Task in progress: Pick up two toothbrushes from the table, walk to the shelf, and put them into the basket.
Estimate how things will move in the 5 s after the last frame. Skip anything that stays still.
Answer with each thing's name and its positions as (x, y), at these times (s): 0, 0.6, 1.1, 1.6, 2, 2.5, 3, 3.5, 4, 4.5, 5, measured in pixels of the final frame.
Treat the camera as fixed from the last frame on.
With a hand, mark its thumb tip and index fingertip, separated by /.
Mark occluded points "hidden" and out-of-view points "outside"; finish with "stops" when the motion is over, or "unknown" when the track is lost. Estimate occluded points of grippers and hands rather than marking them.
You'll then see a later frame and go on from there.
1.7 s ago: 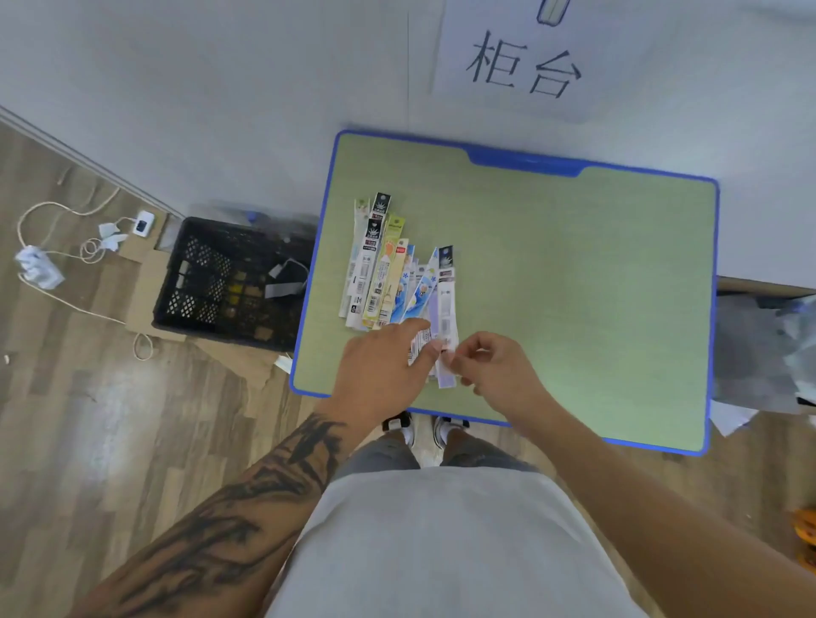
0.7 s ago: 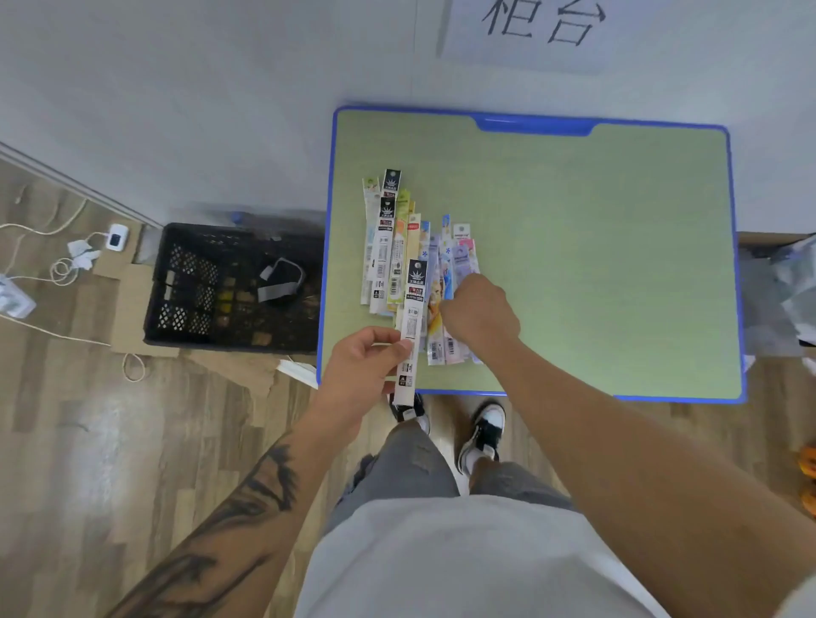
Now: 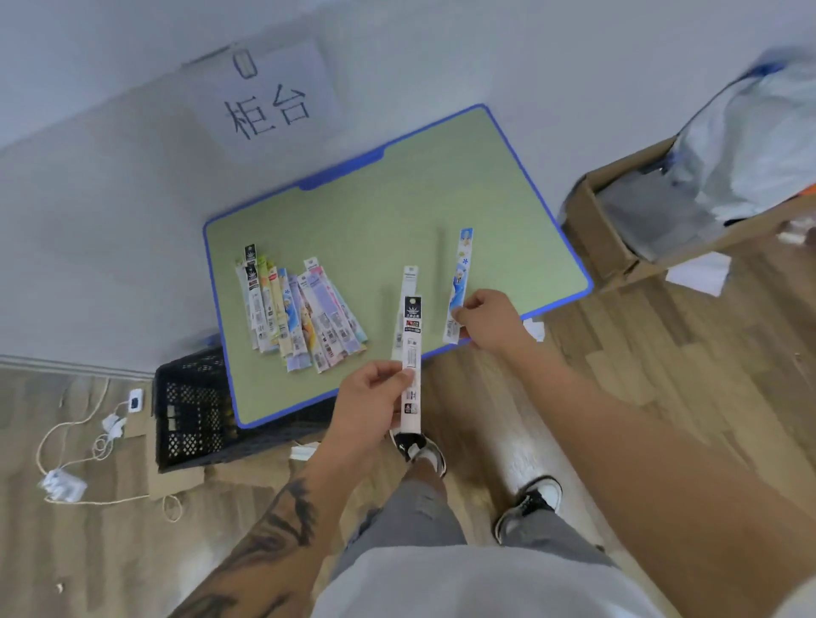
black-and-white toothbrush pack: (412, 364) (765, 409) outside outside outside hidden hidden hidden hidden hidden hidden
blue cartoon toothbrush pack: (459, 285) outside outside outside hidden hidden hidden hidden hidden hidden hidden
left hand: (407, 374)/(409, 373) (755, 432)/(755, 418) outside outside outside unknown
right hand: (455, 311)/(468, 317) outside outside outside unknown

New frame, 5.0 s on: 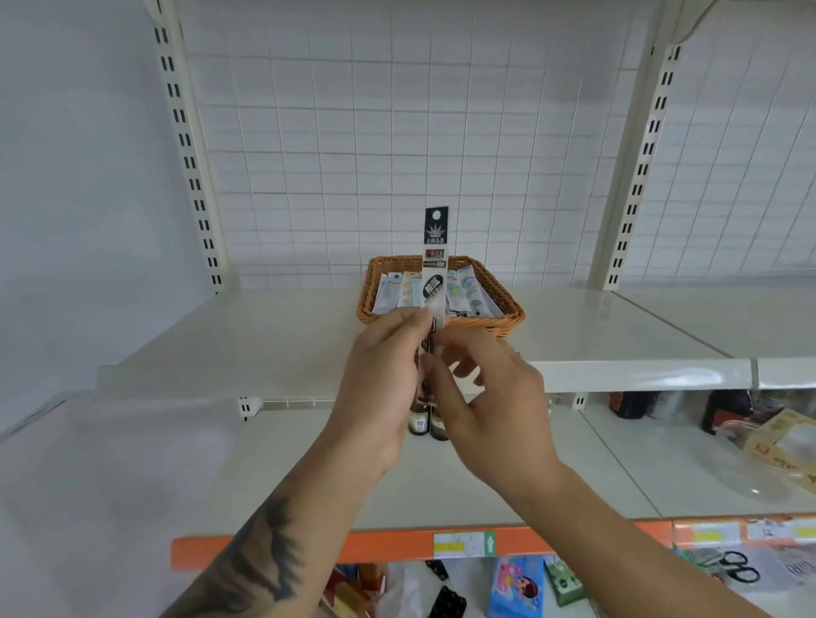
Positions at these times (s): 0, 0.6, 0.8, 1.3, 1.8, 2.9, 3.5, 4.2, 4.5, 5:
left hand: (426, 308)/(452, 319) (401, 411)/(375, 366) (400, 416)/(373, 363) (401, 473)/(379, 423) outside unknown
right hand: (437, 358)/(435, 338) (451, 287)/(440, 286) (457, 281)/(442, 285) (441, 444)/(447, 384) outside unknown

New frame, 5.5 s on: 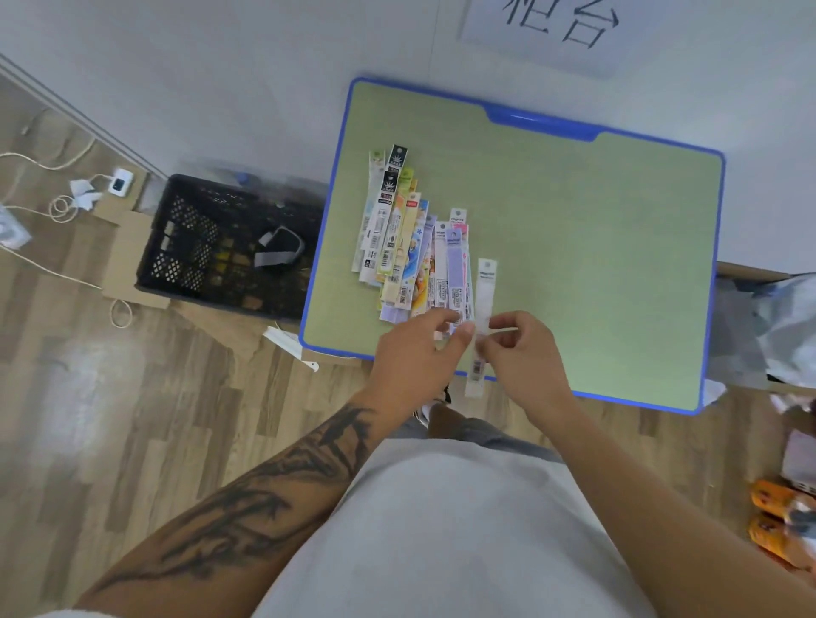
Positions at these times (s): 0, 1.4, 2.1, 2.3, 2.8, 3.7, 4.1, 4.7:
white toothbrush pack: (482, 326) (450, 331) outside outside outside outside outside hidden
lavender toothbrush pack: (455, 280) (513, 321) outside outside outside outside outside hidden
left hand: (468, 321)/(460, 316) (456, 327)/(459, 322) outside outside outside outside outside unknown
right hand: (485, 339)/(489, 325) (509, 332)/(525, 335) outside outside outside outside outside unknown

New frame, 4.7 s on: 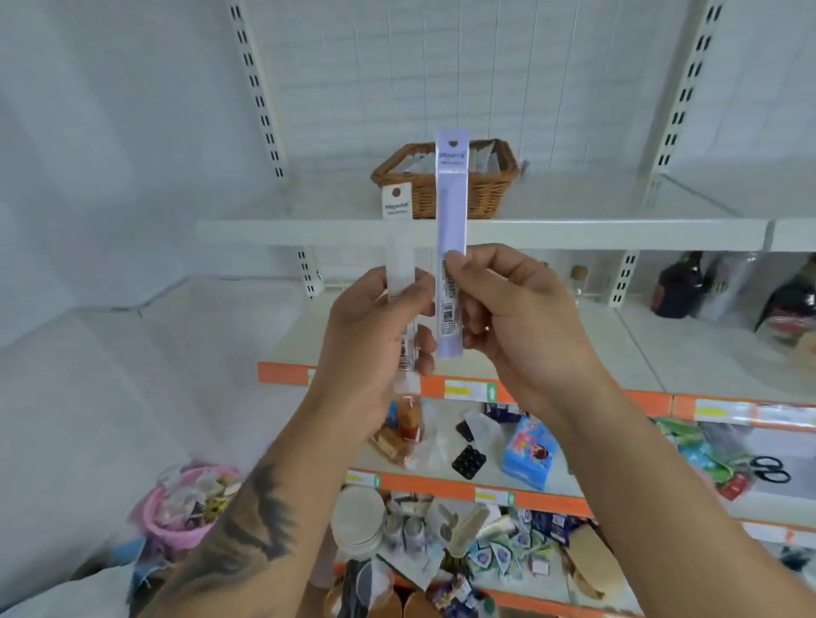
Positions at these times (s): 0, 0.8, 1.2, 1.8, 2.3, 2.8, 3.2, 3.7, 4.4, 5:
white toothbrush pack: (402, 285) (390, 124) (389, 135) (391, 141) (402, 136) (434, 152) (422, 149) hidden hidden hidden
lavender toothbrush pack: (450, 242) (426, 93) (454, 161) (430, 131) (430, 131) hidden hidden hidden hidden hidden
left hand: (426, 284)/(432, 286) (420, 129)/(421, 129) (399, 125)/(411, 128) (397, 143)/(418, 147) (390, 156)/(406, 162) (374, 241)/(369, 227) (379, 261)/(367, 226) (333, 498)/(312, 454) outside unknown
right hand: (451, 260)/(458, 285) (440, 108)/(433, 122) (463, 143)/(463, 148) (417, 159)/(414, 159) (411, 176)/(407, 159) (444, 146)/(436, 154) (433, 159)/(441, 151) (369, 450)/(367, 413) outside unknown

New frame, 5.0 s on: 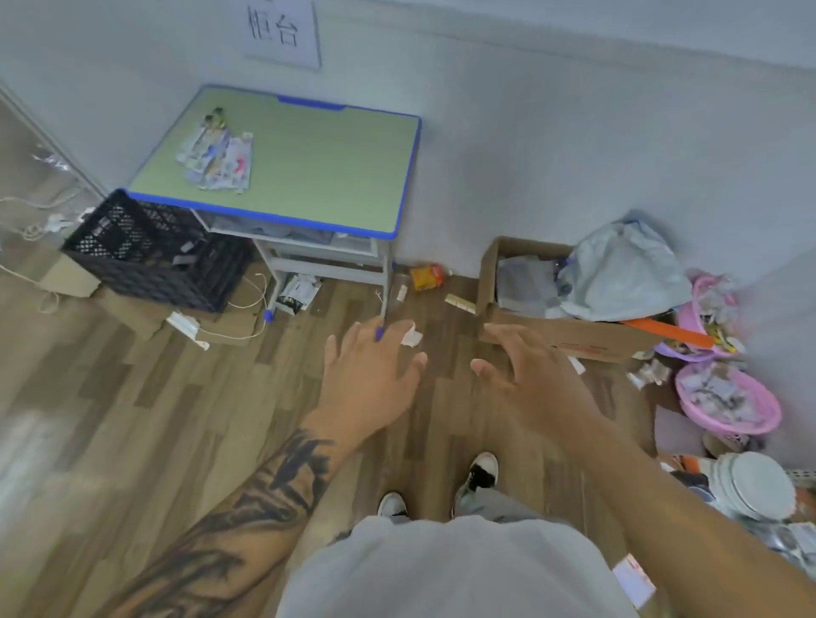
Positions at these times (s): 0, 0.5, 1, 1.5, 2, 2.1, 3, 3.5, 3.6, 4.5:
pink cartoon toothbrush pack: (241, 163) (241, 163) (241, 163) (241, 163) (241, 163) (242, 162) (202, 143) (186, 163) (185, 167) (227, 180)
light blue toothbrush pack: hidden hidden hidden hidden (244, 156) (244, 156) (244, 156) (244, 155) (246, 161) (256, 168)
left hand: (421, 349)/(408, 317) (290, 280)/(275, 261) (250, 186)/(241, 186) (218, 162)/(213, 154) (186, 153)/(190, 144) (185, 154)/(189, 146) (194, 130)/(197, 134) (179, 150)/(184, 150) (178, 153)/(184, 155) (219, 166)/(224, 168)
right hand: (476, 359)/(489, 324) (344, 268)/(351, 243) (294, 198)/(298, 185) (253, 180)/(263, 172) (224, 157)/(236, 167) (228, 159)/(238, 167) (188, 135)/(196, 141) (237, 160)/(246, 162) (245, 164)/(253, 163) (251, 169)/(257, 173)

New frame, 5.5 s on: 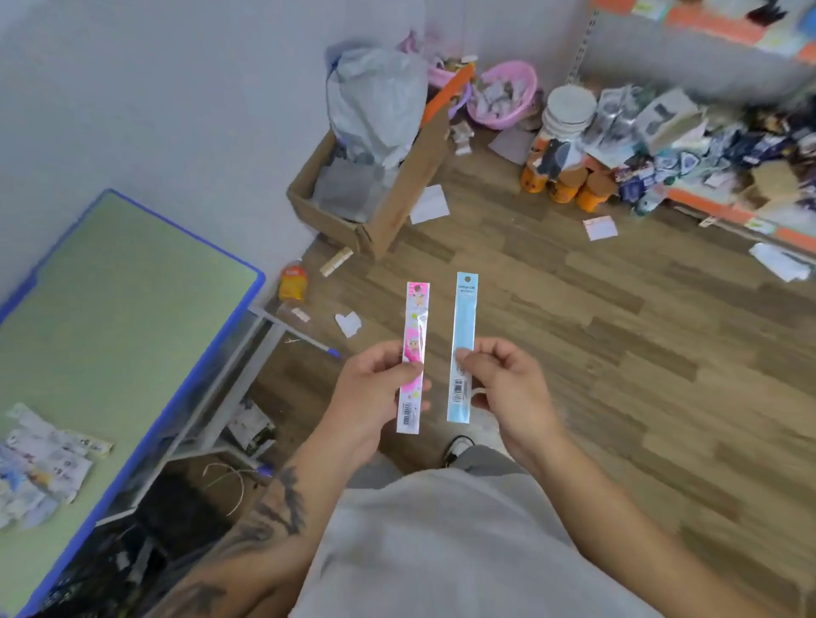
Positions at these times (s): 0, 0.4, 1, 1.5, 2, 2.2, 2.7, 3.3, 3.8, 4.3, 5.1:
pink cartoon toothbrush pack: (413, 358) (506, 295) (595, 147) (668, 60) outside outside outside outside outside outside outside
light blue toothbrush pack: (463, 347) (563, 299) (643, 121) (727, 38) outside outside outside outside outside outside hidden
left hand: (417, 369)/(421, 355) (514, 305)/(518, 295) (598, 144)/(604, 139) (679, 54)/(684, 44) outside outside outside outside outside outside outside
right hand: (459, 355)/(459, 357) (559, 306)/(559, 311) (638, 130)/(637, 136) (721, 43)/(717, 51) outside outside outside outside outside outside outside

